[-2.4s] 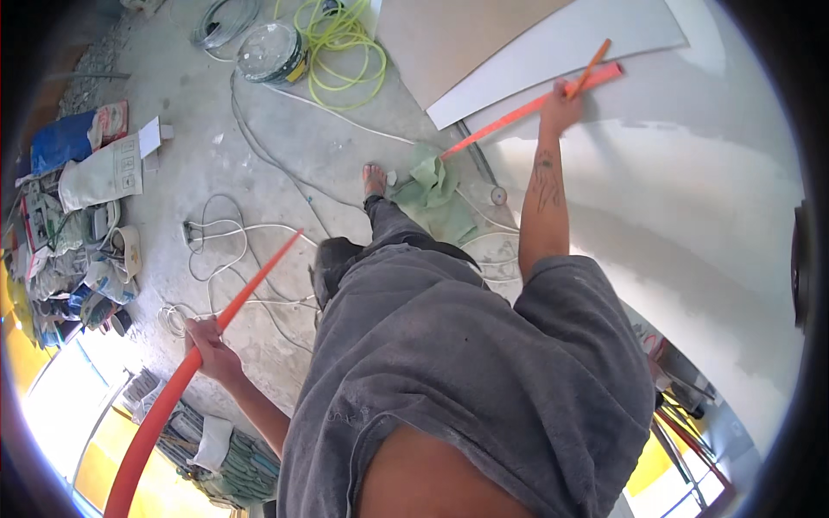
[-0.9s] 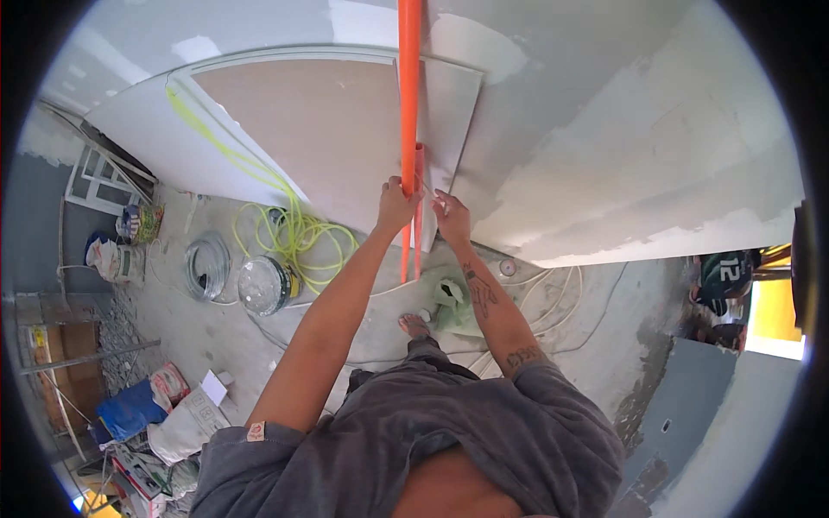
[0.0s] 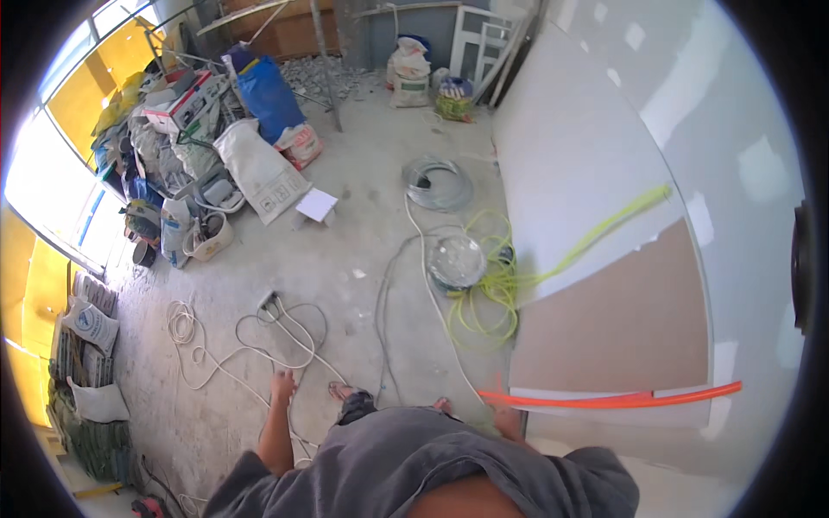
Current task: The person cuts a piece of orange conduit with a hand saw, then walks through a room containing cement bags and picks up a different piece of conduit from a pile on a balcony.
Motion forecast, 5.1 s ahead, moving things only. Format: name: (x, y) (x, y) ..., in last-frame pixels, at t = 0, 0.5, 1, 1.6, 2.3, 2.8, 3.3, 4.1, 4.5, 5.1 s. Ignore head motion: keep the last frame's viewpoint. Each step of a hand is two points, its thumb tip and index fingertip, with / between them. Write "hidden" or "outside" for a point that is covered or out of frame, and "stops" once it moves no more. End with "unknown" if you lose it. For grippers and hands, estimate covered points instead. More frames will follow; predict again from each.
orange hacksaw blade: (444, 340) (367, 294) (258, 278) (156, 238) (142, 239) (109, 219) (103, 204) (96, 186) (91, 181) (85, 176)
left hand: (290, 368)/(294, 376) (58, 407)/(47, 400) (28, 295)/(21, 281) (23, 334)/(23, 332) (99, 320)/(102, 324) (93, 310)/(97, 314) (81, 239)/(84, 242) (83, 238)/(84, 241) (71, 221)/(72, 222) (76, 224)/(78, 226)
right hand: (499, 412)/(500, 414) (374, 311)/(378, 315) (257, 288)/(263, 293) (157, 250)/(159, 255) (142, 248)/(142, 251) (110, 222)/(112, 224) (118, 227)/(117, 228) (96, 188)/(97, 189) (100, 190)/(101, 192) (85, 175)/(87, 176)

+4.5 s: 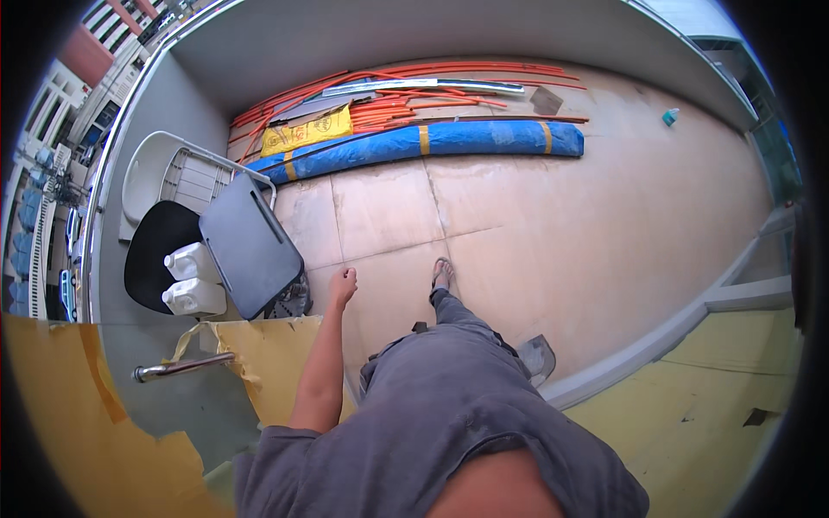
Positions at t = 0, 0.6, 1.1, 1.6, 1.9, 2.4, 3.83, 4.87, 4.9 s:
orange hacksaw blade: (532, 279) (511, 123) (493, 109) (477, 97) (466, 102) (472, 108) (469, 105) (461, 115) (465, 116)
left hand: (352, 270)/(355, 275) (363, 287)/(365, 295) (294, 146)/(299, 152) (342, 198)/(346, 205) (329, 180)/(333, 186) (328, 176)/(333, 182) (329, 172)/(334, 178) (319, 190)/(317, 199) (319, 192)/(318, 201)
right hand: (519, 398)/(515, 402) (517, 137)/(518, 144) (484, 183)/(487, 185) (480, 107)/(481, 112) (471, 111)/(472, 115) (476, 115)/(476, 122) (473, 112)/(474, 119) (466, 122)/(467, 131) (467, 122)/(468, 133)

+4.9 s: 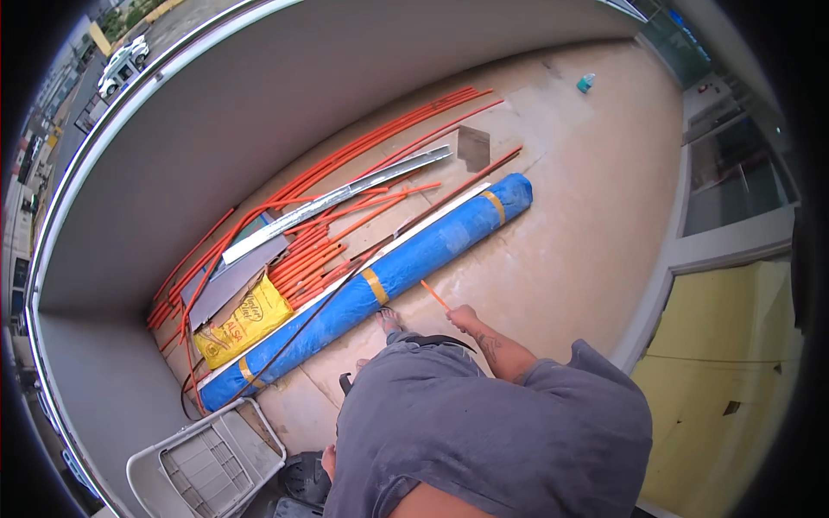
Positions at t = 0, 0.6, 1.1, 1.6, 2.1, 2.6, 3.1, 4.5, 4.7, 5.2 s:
orange hacksaw blade: (437, 297) (441, 308) (461, 304) (525, 303) (577, 300) (583, 230) (607, 258) (521, 237) (504, 249) hidden
left hand: (334, 443)/(333, 444) (320, 444)/(317, 443) (320, 437)/(324, 436) (340, 410)/(344, 411) (406, 392)/(408, 396) (418, 350)/(417, 354) (471, 276)/(468, 284) (516, 419)/(514, 418) (503, 443)/(503, 441) (427, 414)/(432, 412)
right hand: (445, 309)/(451, 321) (450, 320)/(450, 328) (462, 327)/(464, 332) (536, 410)/(540, 410) (578, 317)/(575, 326) (583, 245)/(578, 257) (599, 270)/(589, 281) (528, 248)/(534, 257) (512, 257)/(519, 267) (405, 256)/(416, 260)

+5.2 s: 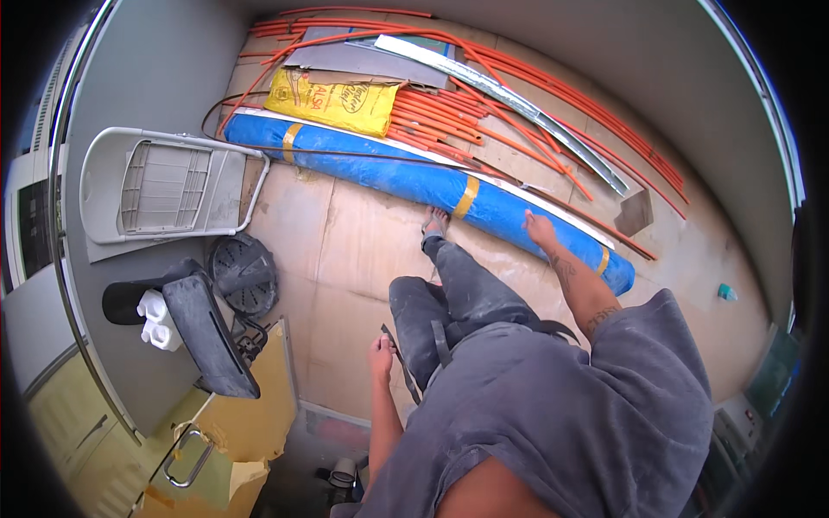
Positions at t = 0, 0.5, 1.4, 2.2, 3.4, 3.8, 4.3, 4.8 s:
orange hacksaw blade: hidden hidden hidden (577, 168) (620, 52) (300, 381) (332, 512) (294, 458)
orange conduit with gray smudge: hidden (425, 137) (420, 140) (467, 145) (400, 195) (338, 407) (374, 503) (362, 506)
left hand: (386, 338)/(391, 339) (408, 278)/(385, 268) (395, 273)/(377, 265) (400, 273)/(384, 266) (484, 166)/(473, 154) (358, 383)/(352, 369) (377, 497)/(371, 500) (364, 501)/(371, 495)
right hand: (525, 215)/(527, 227) (449, 133)/(455, 138) (436, 150)/(442, 145) (563, 188)/(568, 185) (561, 119)/(545, 105) (348, 438)/(329, 425) (379, 513)/(359, 510) (308, 460)/(301, 450)

